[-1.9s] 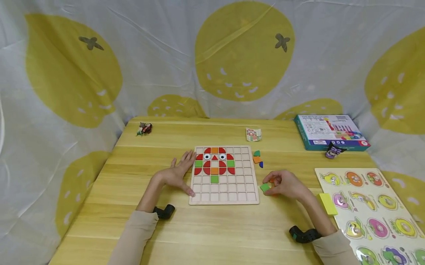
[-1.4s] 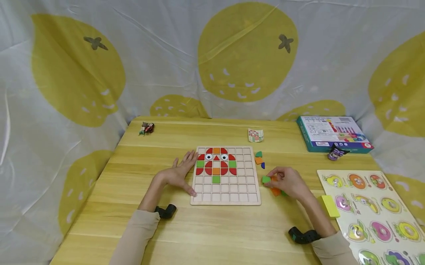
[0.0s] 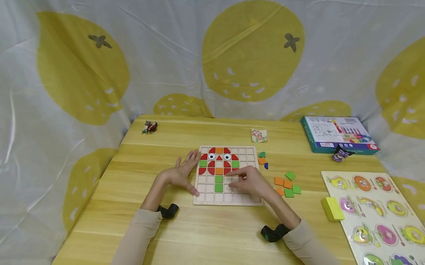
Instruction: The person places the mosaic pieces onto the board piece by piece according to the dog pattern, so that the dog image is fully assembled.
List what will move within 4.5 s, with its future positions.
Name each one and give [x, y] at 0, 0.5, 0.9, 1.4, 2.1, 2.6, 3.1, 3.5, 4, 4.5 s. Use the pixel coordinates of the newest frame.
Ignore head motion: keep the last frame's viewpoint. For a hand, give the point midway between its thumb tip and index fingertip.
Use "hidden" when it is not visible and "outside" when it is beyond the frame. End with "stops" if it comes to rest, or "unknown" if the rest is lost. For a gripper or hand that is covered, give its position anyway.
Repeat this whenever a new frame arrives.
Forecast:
orange square tile: [262, 160] [262, 160] [263, 162] [237, 176] [228, 179] stops
orange square tile: [279, 181] [279, 181] [279, 181] [279, 181] [279, 181] [279, 181] [280, 182] [274, 178] [244, 180] [237, 180]
right hand: [225, 181] [260, 161] [259, 165] [236, 176] [223, 181] [269, 173] [273, 181] [271, 178] [242, 181] [233, 182]

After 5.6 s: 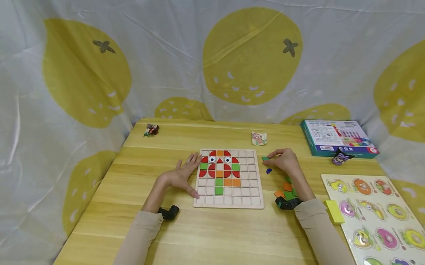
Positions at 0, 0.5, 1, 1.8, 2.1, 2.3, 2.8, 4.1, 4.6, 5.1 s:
teal quarter-circle tile: [265, 159] [257, 164] [245, 182] stops
orange square tile: [279, 194] [279, 194] [279, 194] [279, 194] [279, 194] [279, 194] [278, 193] [228, 190] stops
right hand: [261, 160] [254, 167] [241, 184] [241, 184] [247, 182] [263, 178] [273, 195] [226, 193] [250, 182] [276, 186]

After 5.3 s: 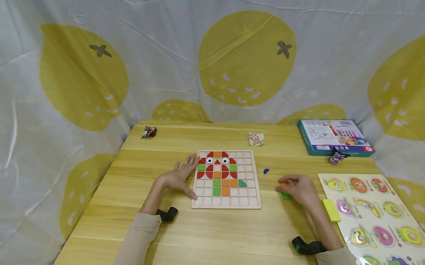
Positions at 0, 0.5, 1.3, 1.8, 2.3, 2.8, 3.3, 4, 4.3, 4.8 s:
orange square tile: [284, 185] [277, 185] [267, 178] [246, 183] [235, 190] stops
green square tile: [286, 196] [286, 196] [286, 196] [286, 196] [286, 196] [286, 196] [286, 196] [273, 193] [231, 195] [216, 200]
right hand: [276, 186] [271, 184] [265, 179] [244, 185] [231, 192] [231, 194] [267, 194] [266, 194] [228, 197] [212, 202]

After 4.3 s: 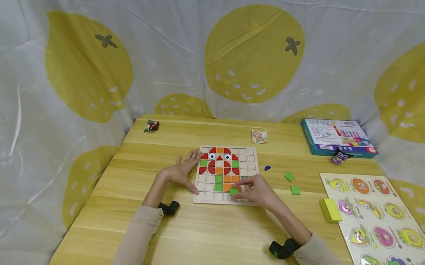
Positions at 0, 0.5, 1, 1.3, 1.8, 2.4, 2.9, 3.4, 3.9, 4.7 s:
green square tile: [234, 191] [218, 196] stops
blue semicircle tile: [268, 168] [268, 168] [268, 168] [268, 168] [268, 168] [264, 171] [253, 181] stops
right hand: [230, 193] [214, 197] [213, 198] [228, 188] [264, 168] [261, 172] [250, 180] [249, 182] [249, 180] [250, 175]

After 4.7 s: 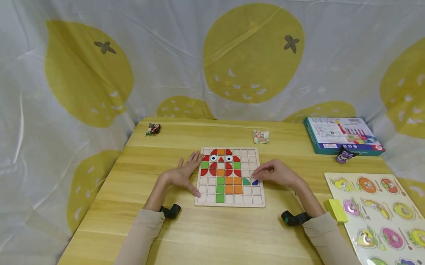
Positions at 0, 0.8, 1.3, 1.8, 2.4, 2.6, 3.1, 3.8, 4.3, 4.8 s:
green square tile: hidden [286, 178] [268, 180] [266, 180] [249, 189] stops
right hand: [252, 177] [284, 183] [272, 183] [266, 181] [247, 191] [246, 192] [250, 185] [290, 189] [292, 188] unknown

